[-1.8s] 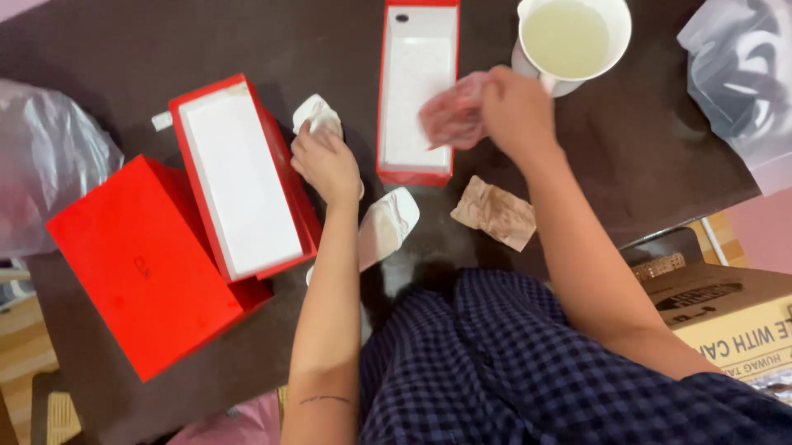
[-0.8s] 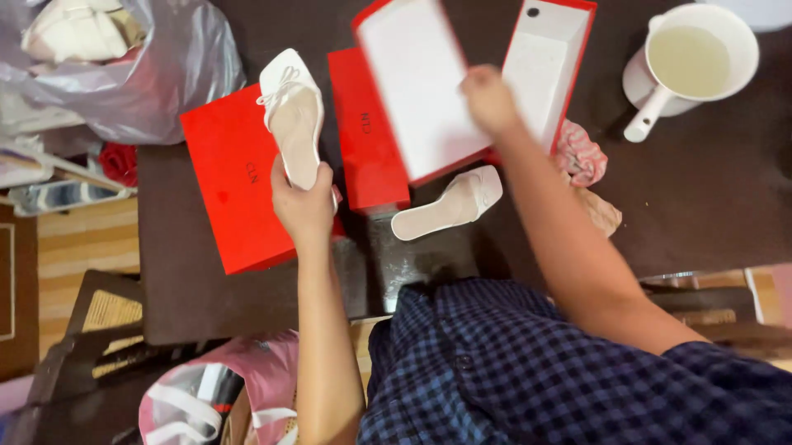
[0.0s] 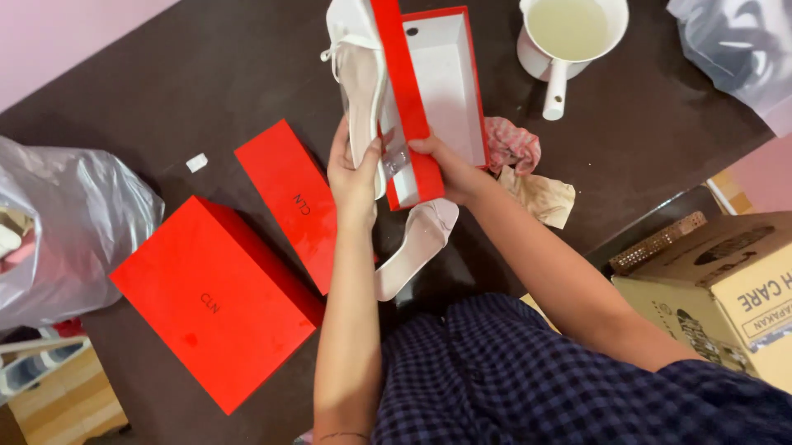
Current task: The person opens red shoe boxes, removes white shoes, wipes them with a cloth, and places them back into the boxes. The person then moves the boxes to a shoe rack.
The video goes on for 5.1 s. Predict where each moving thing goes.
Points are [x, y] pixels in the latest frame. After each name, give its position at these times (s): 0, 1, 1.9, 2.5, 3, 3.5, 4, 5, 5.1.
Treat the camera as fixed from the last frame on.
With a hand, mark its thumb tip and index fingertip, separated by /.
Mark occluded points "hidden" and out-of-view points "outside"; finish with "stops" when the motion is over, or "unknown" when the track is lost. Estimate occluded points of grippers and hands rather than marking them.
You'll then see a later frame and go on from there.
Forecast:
white heeled sandal: [360, 87] [377, 76] [440, 84] [428, 94] [470, 124] [470, 124] [470, 124] [437, 101] [432, 97]
white heeled sandal: [416, 250] [416, 250] [416, 250] [416, 250] [458, 193] [477, 221] [473, 123] [453, 114] [449, 110]
narrow red shoe box lid: [406, 105] [347, 179] stops
left hand: [377, 141]/[353, 112] [366, 132]/[329, 107] [432, 171]/[415, 138] [419, 176]/[404, 167] [463, 184]/[440, 191] [427, 199]/[433, 200] [414, 151]/[411, 141] [438, 134]/[437, 112] [435, 141]/[429, 130]
right hand: [418, 136]/[400, 126] [415, 132]/[413, 111] [419, 117]/[431, 107] [427, 119]/[444, 96] [480, 135]/[472, 141] [457, 109]/[466, 152] [433, 117]/[441, 82] [443, 132]/[453, 90] [440, 140]/[450, 93]

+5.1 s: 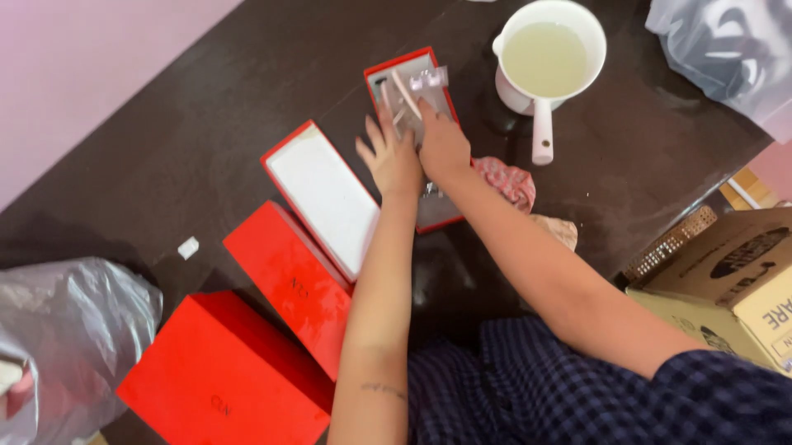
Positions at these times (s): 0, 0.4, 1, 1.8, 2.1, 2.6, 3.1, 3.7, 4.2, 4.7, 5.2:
white heeled sandal: [392, 109] [390, 112] [386, 114] [396, 155] [398, 149] [396, 151] [383, 136] [367, 143] stops
white heeled sandal: [418, 117] [418, 123] [417, 128] [426, 150] [417, 137] [414, 136] [407, 127] [386, 135] stops
left hand: [416, 148]/[409, 138] [410, 152]/[401, 135] [406, 149]/[396, 128] [417, 172]/[388, 128] [416, 169]/[379, 124] [415, 170]/[378, 132] [388, 143]/[359, 114] [375, 145]/[342, 107] [372, 150]/[340, 122] [378, 157]/[338, 118] [371, 148]/[336, 118]
right hand: [421, 146]/[425, 99] [422, 142]/[420, 106] [428, 145]/[421, 117] [431, 170]/[432, 133] [430, 168]/[430, 127] [424, 166]/[426, 121] [420, 117]/[417, 106] [378, 126]/[374, 125] [373, 139]/[362, 126] [379, 132]/[379, 139] [380, 112]/[380, 113]

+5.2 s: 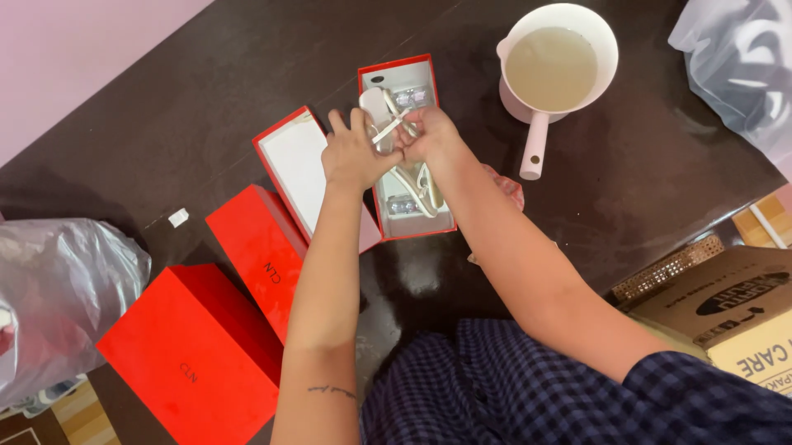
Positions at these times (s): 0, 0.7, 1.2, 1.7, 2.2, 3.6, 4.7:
white heeled sandal: [418, 146] [418, 146] [418, 146] [418, 146] [405, 145] [400, 130] hidden
narrow red shoe box lid: [304, 173] [304, 173] [304, 173] [304, 173] [304, 173] [308, 170] [383, 120]
left hand: [398, 159]/[363, 123] [400, 152]/[383, 118] [403, 155]/[385, 134] [387, 156]/[399, 125] [391, 158]/[385, 124] [378, 215]/[351, 202] [379, 163]/[354, 159]
right hand: [409, 117]/[409, 119] [414, 118]/[402, 116] [422, 130]/[419, 119] [419, 133]/[412, 120] [411, 152]/[405, 134] [421, 127]/[426, 101] [401, 104]/[409, 87]

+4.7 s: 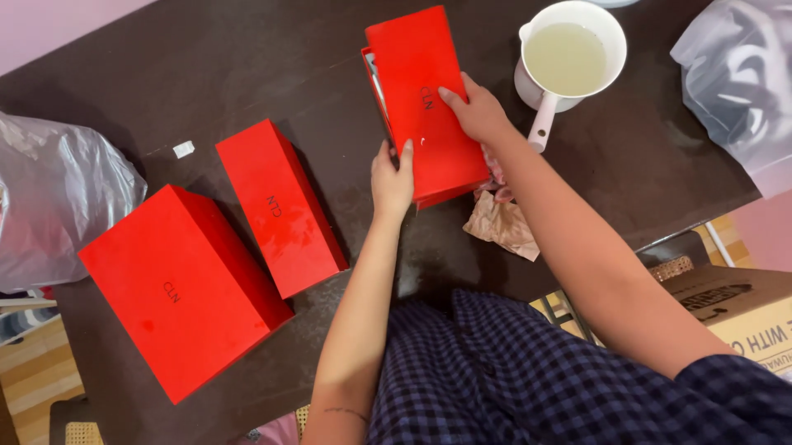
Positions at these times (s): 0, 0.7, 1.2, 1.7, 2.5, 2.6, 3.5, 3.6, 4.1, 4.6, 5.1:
pink striped cloth: [494, 176] [494, 176] [494, 176] [494, 176] [494, 176] [432, 189] [369, 114] [392, 137] [413, 160] [461, 113] [502, 112]
narrow red shoe box lid: [426, 104] [419, 106] [412, 135] [374, 161] [368, 179] [368, 179] [368, 179] [368, 179] [368, 179] [368, 179] [347, 122]
narrow red shoe box with white interior: [424, 121] [424, 121] [410, 144] [372, 168] [370, 180] [370, 180] [370, 180] [370, 180] [370, 180] [370, 180] [347, 131]
left hand: [410, 147]/[384, 140] [401, 150]/[383, 133] [394, 135]/[365, 127] [372, 160]/[331, 153] [382, 203]/[348, 188] [377, 211]/[353, 193] [376, 214]/[363, 195] [375, 208]/[364, 189] [395, 186]/[377, 172] [399, 156]/[380, 146] [413, 149]/[395, 138]
right hand: [443, 92]/[451, 78] [443, 90]/[448, 69] [432, 109]/[437, 94] [403, 128]/[403, 110] [466, 159]/[461, 143] [442, 190]/[434, 169] [377, 102]/[381, 70] [403, 127]/[406, 97] [409, 168]/[430, 101] [479, 77]/[485, 63] [418, 99]/[437, 83]

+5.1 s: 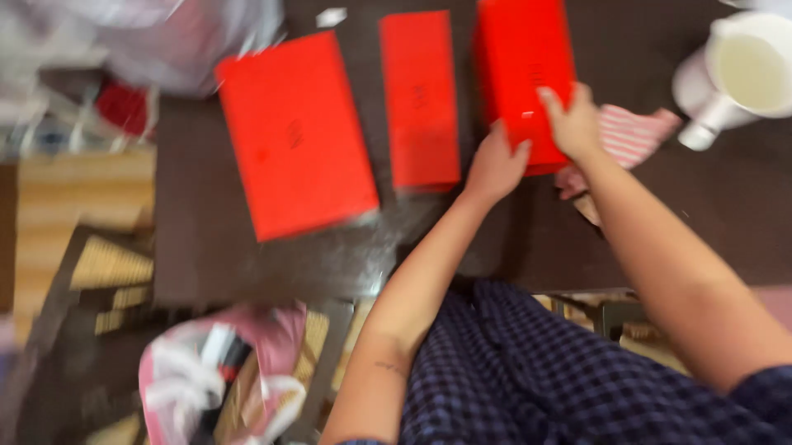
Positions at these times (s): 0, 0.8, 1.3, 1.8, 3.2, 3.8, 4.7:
narrow red shoe box lid: [530, 77] outside stops
narrow red shoe box with white interior: [520, 87] [783, 58] stops
dark chair with woven seat: [186, 377] [186, 377] [186, 377] [226, 348] [191, 310] [194, 301] [182, 295]
dark chair with woven seat: [109, 266] [109, 266] [109, 266] [89, 330] [20, 324] [6, 314] outside
pink tote bag with white handles: [225, 375] [225, 375] [225, 375] [289, 366] [283, 314] [287, 300] [285, 294]
left hand: [525, 140]/[508, 123] [55, 280]/[85, 277] [56, 377]/[12, 394] [199, 330]/[139, 334] [118, 322]/[98, 346] [99, 323]/[81, 346] [72, 323]/[58, 345]
right hand: [546, 96]/[567, 89] [185, 173]/[170, 175] [137, 245]/[80, 236] [236, 263]/[180, 246] [190, 253]/[127, 244] [174, 243]/[112, 238] [157, 249]/[88, 240]

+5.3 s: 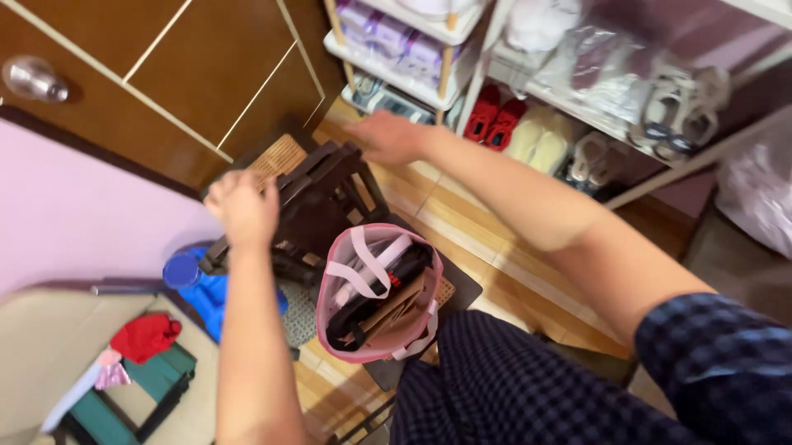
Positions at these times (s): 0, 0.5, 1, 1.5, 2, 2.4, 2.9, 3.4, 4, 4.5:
large red shoe box: [581, 267] [581, 267] outside outside outside outside [765, 368] [589, 291] [681, 221] [641, 208]
dark chair with woven seat: [340, 253] [397, 246] stops
dark chair with woven seat: [275, 167] hidden hidden hidden hidden hidden hidden hidden [310, 262] [310, 262]
pink tote bag with white handles: [379, 293] [311, 242] [311, 242] [311, 242] [311, 242] [311, 242] [311, 242] [311, 242] [311, 242] hidden
left hand: [275, 180]/[259, 177] [562, 143]/[529, 165] [698, 270]/[652, 255] [657, 256]/[641, 244] [702, 232]/[688, 233] [677, 273]/[655, 246] [635, 308]/[633, 295] [480, 263]/[489, 258] [466, 54]/[472, 77] [448, 2]/[451, 14]
right hand: [367, 160]/[348, 135] [617, 169]/[622, 173] [788, 312]/outside [763, 306]/[719, 294] outside/[786, 270] outside/[773, 303] [738, 368]/[705, 347] [581, 281]/[580, 254] [610, 243]/[597, 191] [605, 246]/[583, 198]

